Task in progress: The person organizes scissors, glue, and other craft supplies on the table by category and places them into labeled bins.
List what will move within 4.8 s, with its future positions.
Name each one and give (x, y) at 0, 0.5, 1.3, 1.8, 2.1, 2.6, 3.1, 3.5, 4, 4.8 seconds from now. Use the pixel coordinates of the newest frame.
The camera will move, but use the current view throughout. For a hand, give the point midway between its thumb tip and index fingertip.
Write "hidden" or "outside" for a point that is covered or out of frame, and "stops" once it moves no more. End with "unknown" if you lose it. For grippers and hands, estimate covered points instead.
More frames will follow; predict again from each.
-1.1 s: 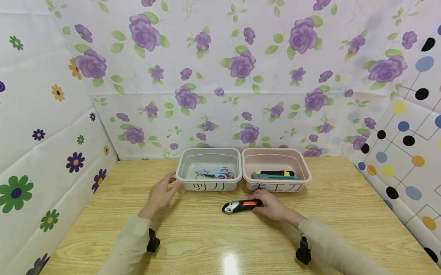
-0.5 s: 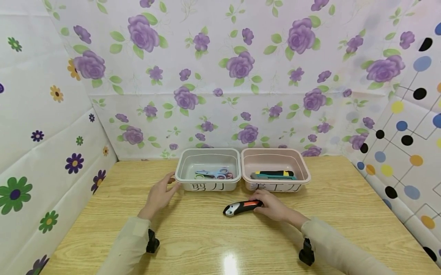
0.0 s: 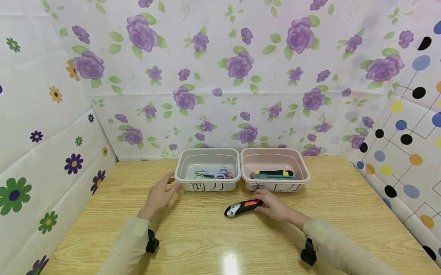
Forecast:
black and orange utility knife: (244, 207) (246, 207) (250, 204) (253, 196) (257, 190) (263, 179) (269, 165) (273, 158) (274, 160) (269, 165)
right hand: (248, 201) (250, 201) (254, 198) (258, 192) (261, 186) (268, 176) (274, 163) (277, 157) (278, 158) (272, 163)

